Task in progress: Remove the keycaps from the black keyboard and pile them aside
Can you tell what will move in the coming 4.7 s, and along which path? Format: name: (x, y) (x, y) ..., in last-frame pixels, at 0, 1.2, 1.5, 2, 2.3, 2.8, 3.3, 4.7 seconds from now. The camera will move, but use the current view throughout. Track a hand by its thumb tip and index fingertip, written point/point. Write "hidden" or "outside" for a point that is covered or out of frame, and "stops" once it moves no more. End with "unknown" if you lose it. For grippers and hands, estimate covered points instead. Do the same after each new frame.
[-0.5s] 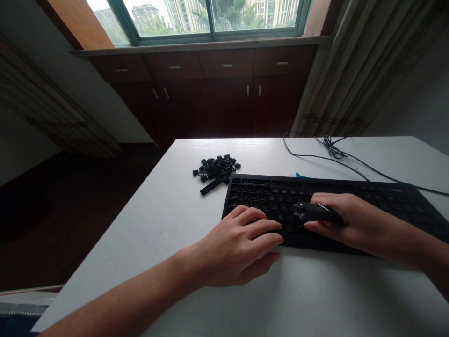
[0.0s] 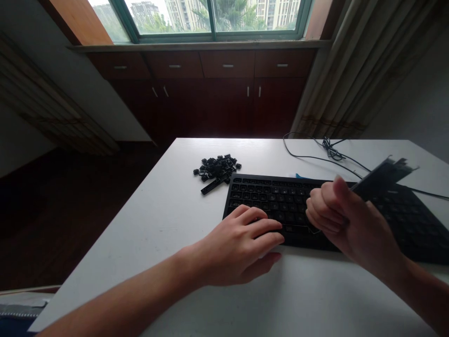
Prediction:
black keycap puller tool: (375, 183) (346, 187) (339, 190) (347, 186) (351, 186) (354, 183) (355, 183) (334, 252)
left hand: (279, 257)/(285, 241) (279, 259)/(285, 243) (281, 260)/(286, 242) (268, 238)/(271, 227) (266, 237)/(271, 224) (273, 252)/(282, 227) (274, 253)/(283, 228) (267, 245)/(268, 232)
right hand: (336, 177)/(345, 219) (311, 190)/(318, 223) (307, 192)/(314, 224) (316, 188)/(323, 221) (322, 187)/(329, 221) (326, 183)/(334, 218) (324, 184)/(335, 217) (337, 244)/(309, 242)

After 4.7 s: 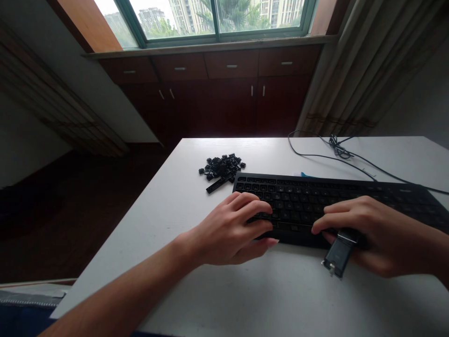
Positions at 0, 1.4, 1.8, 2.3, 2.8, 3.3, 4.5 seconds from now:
black keycap puller tool: (341, 252) (356, 266) (352, 271) (350, 273) (347, 270) (388, 213) (371, 198)
left hand: (272, 243)/(272, 231) (280, 251)/(289, 225) (278, 249)/(287, 224) (279, 248)/(288, 224) (303, 257)/(307, 225) (308, 257)/(308, 228) (310, 260)/(309, 228)
right hand: (345, 244)/(315, 242) (355, 247)/(321, 240) (354, 249)/(320, 238) (355, 252)/(318, 236) (350, 254)/(316, 238) (336, 210)/(346, 231) (327, 192)/(328, 221)

